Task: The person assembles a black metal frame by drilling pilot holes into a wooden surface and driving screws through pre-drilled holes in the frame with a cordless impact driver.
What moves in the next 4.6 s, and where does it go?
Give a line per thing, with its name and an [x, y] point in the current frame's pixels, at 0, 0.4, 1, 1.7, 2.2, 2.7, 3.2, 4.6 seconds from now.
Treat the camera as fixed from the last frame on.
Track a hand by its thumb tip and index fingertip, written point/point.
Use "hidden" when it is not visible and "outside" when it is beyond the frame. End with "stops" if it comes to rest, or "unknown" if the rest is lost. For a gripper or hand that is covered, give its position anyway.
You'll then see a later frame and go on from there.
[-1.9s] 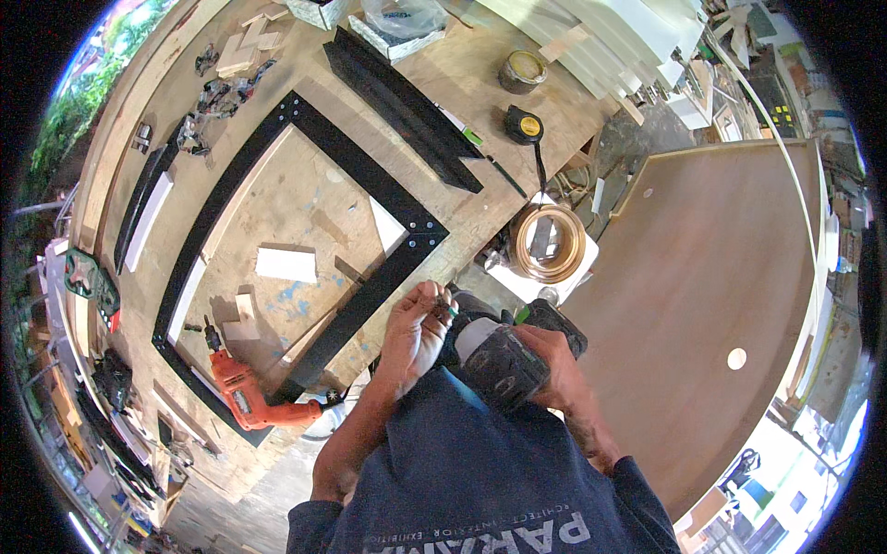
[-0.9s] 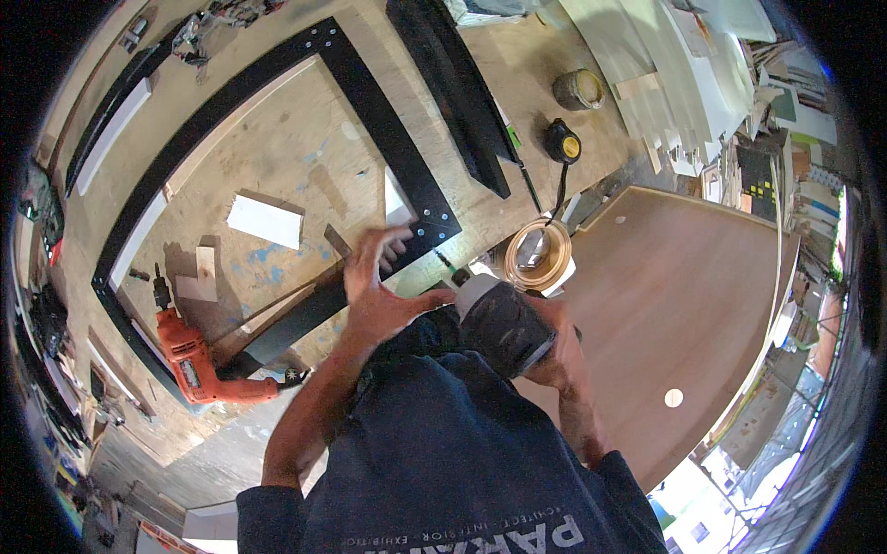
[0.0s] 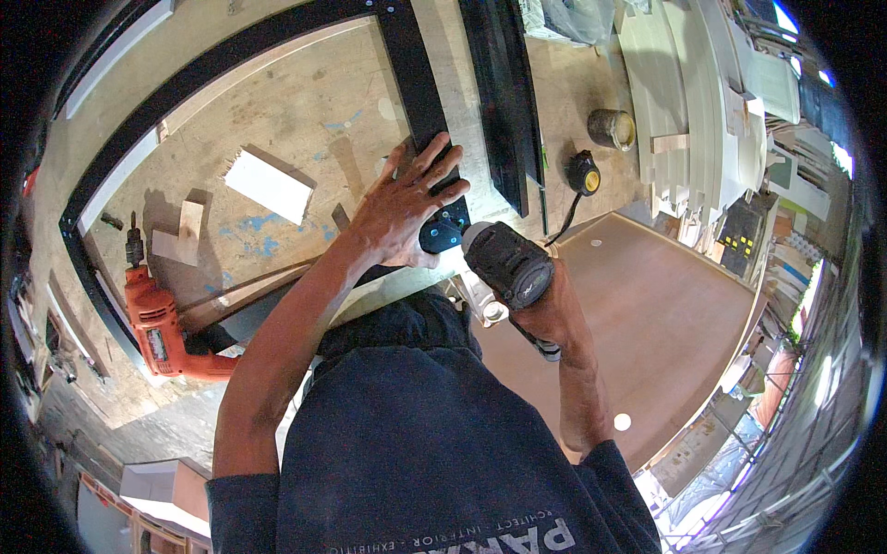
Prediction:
black cordless impact driver: [510, 267] [507, 264] [503, 252] [495, 253] [492, 257] [494, 251] [560, 273] [460, 289]
left hand: [428, 256]/[465, 187] [430, 260]/[467, 188] [433, 259]/[469, 187] [435, 260]/[470, 188] [436, 258]/[470, 186] [431, 255]/[466, 181] [443, 208]/[456, 172] [172, 385]/[160, 382]
right hand: [502, 293]/[505, 272] [504, 294]/[503, 274] [504, 282]/[503, 262] [507, 286]/[502, 262] [501, 278]/[501, 255] [504, 273]/[504, 249] [522, 282]/[535, 242] [399, 247]/[414, 207]

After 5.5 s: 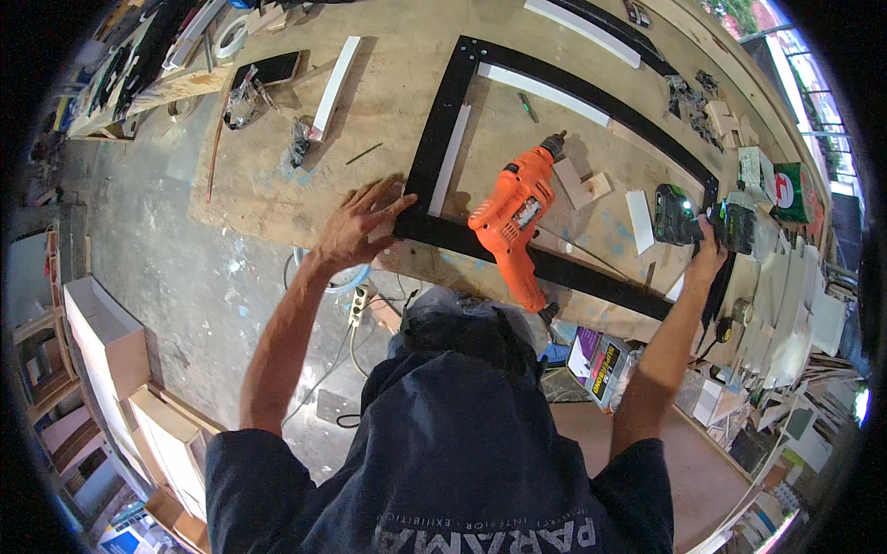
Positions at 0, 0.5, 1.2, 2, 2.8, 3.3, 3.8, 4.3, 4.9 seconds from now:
left hand: [391, 237]/[412, 195] [387, 241]/[412, 199] [387, 235]/[399, 200] [452, 158]/[428, 110] [451, 158]/[440, 113] [446, 162]/[440, 117] [432, 181]/[445, 152] [396, 242]/[436, 175] [394, 238]/[437, 175]
right hand: [701, 220]/[711, 212] [492, 296]/[501, 277] [418, 256]/[440, 217] [406, 253]/[434, 220] [391, 247]/[433, 215] [387, 247]/[431, 216] [389, 246]/[429, 216] [393, 242]/[431, 216] [420, 267]/[442, 248]

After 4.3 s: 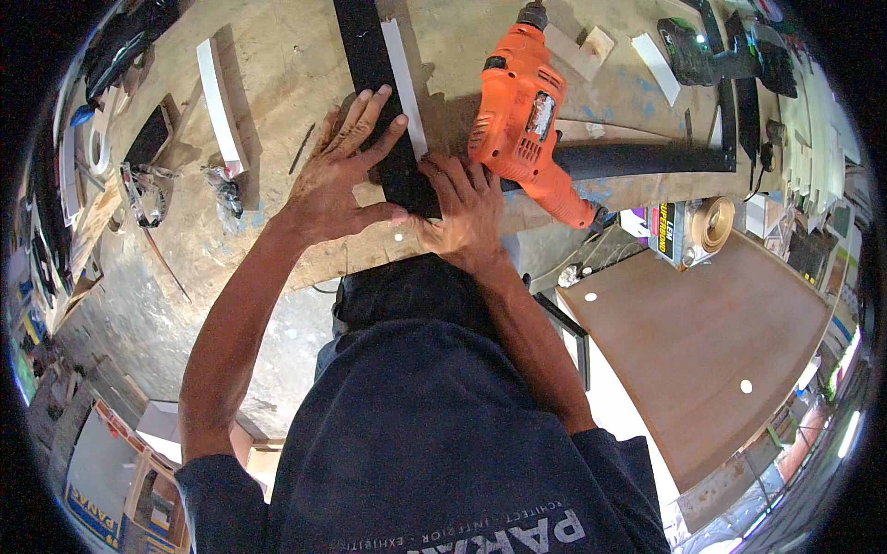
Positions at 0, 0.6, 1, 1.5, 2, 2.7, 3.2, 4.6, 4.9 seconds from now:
orange corded drill: [517, 107] [517, 107] [517, 107] [517, 107] [517, 107] [516, 105] [592, 105] [499, 291] [494, 284]
left hand: [403, 214]/[405, 116] [398, 211]/[405, 114] [401, 213]/[406, 108] [398, 207]/[409, 111] [398, 217]/[419, 144] [398, 213]/[418, 151] [409, 211]/[426, 153] [414, 221]/[431, 167] [412, 218]/[431, 166]
right hand: [400, 217]/[425, 164] [446, 227]/[460, 196] [464, 235]/[474, 218] [437, 237]/[428, 201] [444, 242]/[438, 211] [522, 185]/[568, 97] [569, 184]/[640, 103] [524, 405]/[573, 285] [522, 405]/[568, 276]

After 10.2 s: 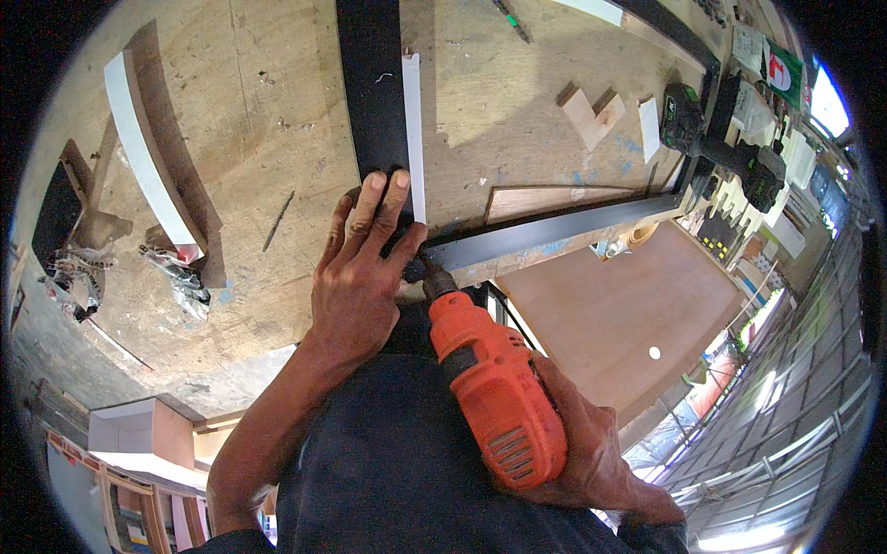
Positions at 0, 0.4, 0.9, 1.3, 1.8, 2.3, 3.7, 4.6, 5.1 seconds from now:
orange corded drill: [495, 385] [495, 384] [517, 406] [499, 404] [485, 397] [478, 398] stops
left hand: [387, 263]/[417, 233] [388, 260]/[415, 231] [391, 267]/[413, 229] [383, 277]/[417, 218] [392, 279]/[417, 213] [390, 277]/[418, 216] [394, 279]/[425, 212] [395, 279]/[428, 207] [401, 277]/[427, 201]
right hand: [499, 469]/[542, 350] [498, 465]/[541, 350] [514, 485]/[565, 381] [496, 480]/[543, 385] [484, 471]/[521, 377] [478, 471]/[520, 374] stops

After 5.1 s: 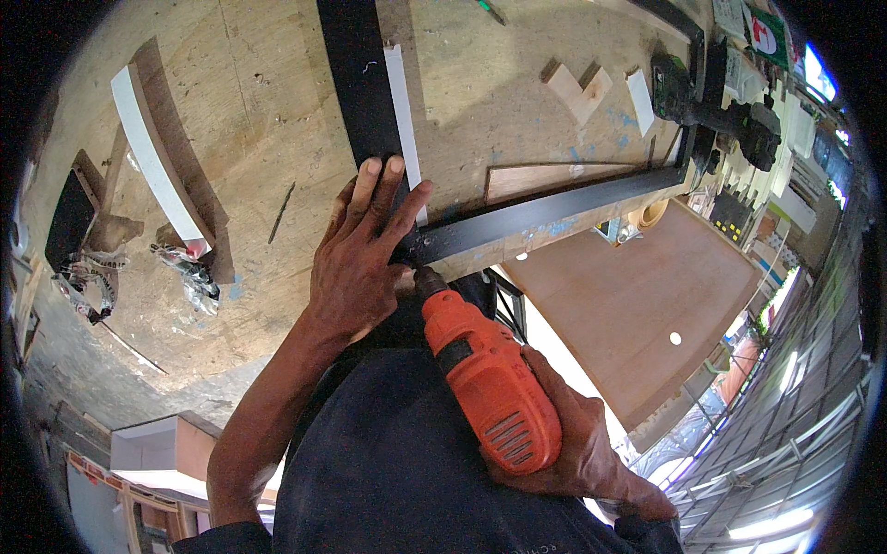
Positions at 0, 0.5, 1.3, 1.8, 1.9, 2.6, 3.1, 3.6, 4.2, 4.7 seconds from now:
orange corded drill: [489, 377] [489, 375] [487, 377] [483, 379] [487, 376] [482, 375] [548, 382] [567, 342] [633, 381] [277, 312]
left hand: [406, 266]/[424, 186] [399, 269]/[428, 184] [399, 270]/[430, 208] [397, 270]/[427, 219] [396, 268]/[426, 219] [392, 264]/[423, 218] [387, 262]/[415, 219] [392, 273]/[404, 202] [335, 309]/[335, 265] [235, 298]/[240, 254]
right hand: [493, 455]/[528, 351] [494, 457]/[529, 348] [495, 456]/[532, 345] [496, 458]/[526, 342] [499, 452]/[527, 334] [496, 447]/[522, 330] [536, 457]/[580, 369] [537, 409]/[560, 370] [523, 309]/[576, 226] [298, 361]/[311, 293]

